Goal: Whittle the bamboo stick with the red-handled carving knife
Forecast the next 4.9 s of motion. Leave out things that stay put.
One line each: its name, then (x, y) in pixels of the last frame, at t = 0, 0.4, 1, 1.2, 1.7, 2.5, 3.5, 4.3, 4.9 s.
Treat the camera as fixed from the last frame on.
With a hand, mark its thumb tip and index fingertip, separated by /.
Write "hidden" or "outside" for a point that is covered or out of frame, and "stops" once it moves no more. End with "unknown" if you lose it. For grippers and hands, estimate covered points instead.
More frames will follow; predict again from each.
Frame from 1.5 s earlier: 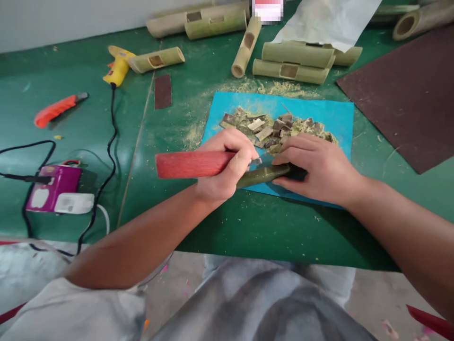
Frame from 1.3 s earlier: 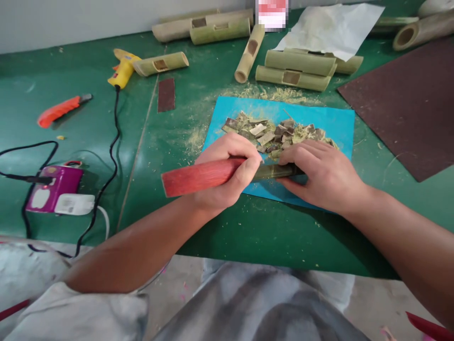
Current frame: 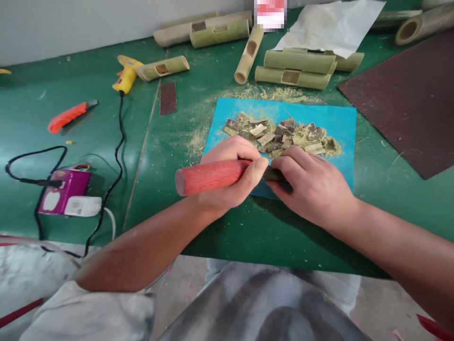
red-handled carving knife: (220, 174) (223, 170) (211, 170) (211, 167) (210, 166) (212, 165) (219, 163) (214, 161) (214, 161)
dark green bamboo stick: (270, 174) (270, 176) (275, 171) (278, 167) (279, 172) (274, 178) (265, 175) stops
left hand: (268, 160)/(261, 173) (269, 156)/(259, 170) (255, 153)/(252, 163) (253, 151)/(251, 160) (252, 151)/(251, 161) (255, 152)/(252, 162) (259, 148)/(250, 167) (254, 148)/(249, 167) (255, 147)/(247, 166)
right hand: (272, 174)/(273, 175) (274, 180)/(278, 177) (285, 175)/(282, 170) (290, 170)/(284, 166) (288, 177)/(286, 173) (286, 186)/(283, 176) (272, 181)/(274, 180) stops

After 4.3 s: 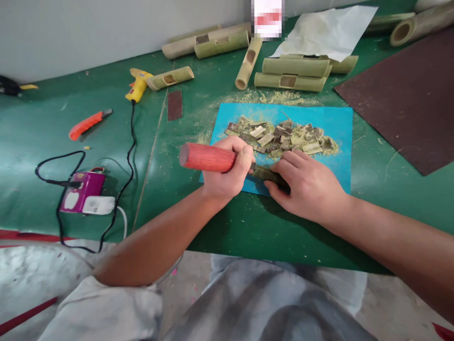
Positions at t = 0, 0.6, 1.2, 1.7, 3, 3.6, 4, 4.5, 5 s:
red-handled carving knife: (216, 160) (216, 160) (219, 159) (226, 141) (226, 142) (241, 131) (227, 123) (234, 131) (232, 134)
left hand: (253, 148)/(249, 165) (253, 146)/(247, 165) (257, 147)/(251, 162) (260, 128)/(254, 151) (265, 131)/(255, 154) (274, 128)/(256, 153) (270, 121)/(252, 150) (272, 124)/(256, 150) (262, 127)/(259, 152)

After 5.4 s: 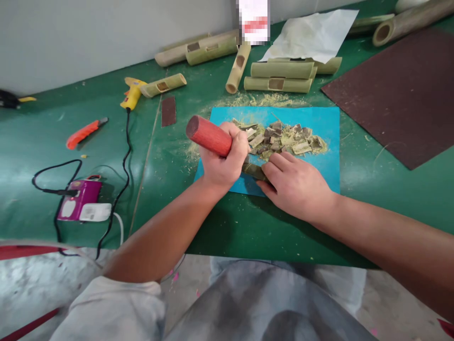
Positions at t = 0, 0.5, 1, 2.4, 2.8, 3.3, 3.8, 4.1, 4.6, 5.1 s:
red-handled carving knife: (215, 140) (224, 144) (210, 126) (226, 134) (221, 136) (223, 134) (221, 130) (213, 130) (219, 136) (222, 140)
left hand: (246, 132)/(244, 152) (261, 136)/(243, 153) (253, 119)/(241, 149) (262, 127)/(248, 152) (253, 127)/(244, 150) (258, 127)/(247, 147) (256, 126)/(240, 155) (243, 118)/(239, 144) (254, 128)/(245, 150) (251, 129)/(240, 155)

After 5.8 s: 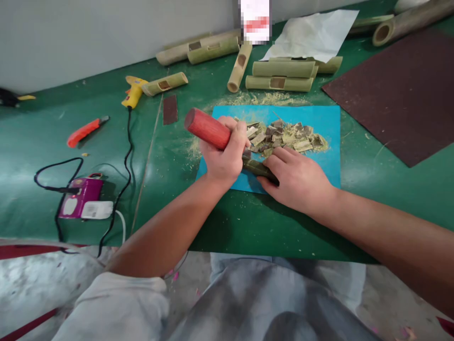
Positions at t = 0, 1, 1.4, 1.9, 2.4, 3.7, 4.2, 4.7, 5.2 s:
red-handled carving knife: (215, 134) (224, 136) (217, 131) (217, 132) (223, 135) (222, 133) (226, 132) (221, 126) (227, 126)
left hand: (247, 121)/(241, 144) (257, 129)/(245, 151) (248, 120)/(244, 145) (247, 121)/(243, 141) (257, 126)/(250, 146) (258, 124)/(246, 147) (265, 121)/(245, 149) (256, 112)/(244, 142) (262, 118)/(245, 147)

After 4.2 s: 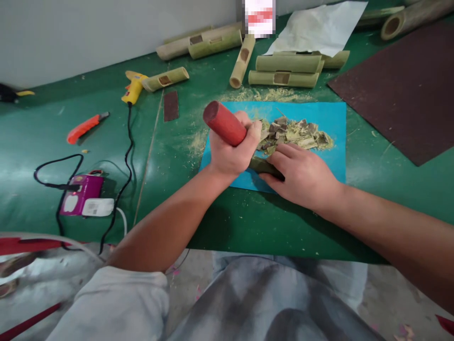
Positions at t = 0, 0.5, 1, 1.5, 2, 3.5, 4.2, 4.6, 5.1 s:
red-handled carving knife: (229, 128) (224, 122) (230, 122) (233, 119) (231, 121) (247, 124) (225, 125) (215, 131) (159, 123)
dark green bamboo stick: (264, 166) (262, 166) (263, 167) (261, 168) (261, 169) (263, 170) (263, 167) (263, 165) (256, 180)
left hand: (270, 116)/(248, 146) (261, 107)/(247, 139) (267, 113)/(248, 144) (262, 120)/(244, 146) (261, 116)/(250, 142) (263, 128)/(249, 147) (264, 114)/(250, 143) (253, 111)/(245, 141) (199, 98)/(203, 130)
right hand: (263, 172)/(268, 171) (266, 173)/(269, 171) (267, 172)/(268, 173) (266, 174)/(268, 174) (265, 173)/(268, 174) (266, 174)/(268, 174) (269, 173)/(269, 169) (271, 171)/(269, 169) (260, 185)/(259, 179)

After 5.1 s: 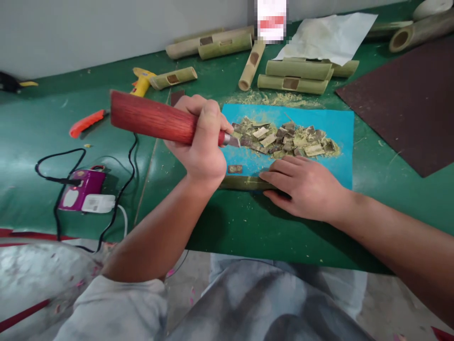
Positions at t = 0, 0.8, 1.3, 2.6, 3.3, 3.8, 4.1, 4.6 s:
red-handled carving knife: (174, 124) (119, 140) (162, 144) (162, 150) (159, 152) (178, 148) (192, 149) (208, 173)
dark green bamboo stick: (261, 184) (254, 180) (265, 163) (259, 176) (271, 171) (287, 155) (291, 155) (291, 155)
blue mat: (283, 153) (283, 153) (283, 153) (283, 153) (283, 153) (283, 153) (281, 149) (277, 133)
left hand: (217, 101)/(214, 132) (164, 85)/(201, 132) (209, 111)/(219, 134) (207, 113)/(218, 140) (212, 121)/(218, 139) (219, 120)/(224, 142) (232, 125)/(231, 146) (247, 140)/(246, 157)
right hand: (265, 188)/(264, 183) (256, 189)/(252, 177) (269, 168)/(263, 159) (259, 179)/(252, 174) (278, 177)/(268, 167) (287, 179)/(287, 167) (287, 186)/(293, 193) (300, 163)/(303, 170)

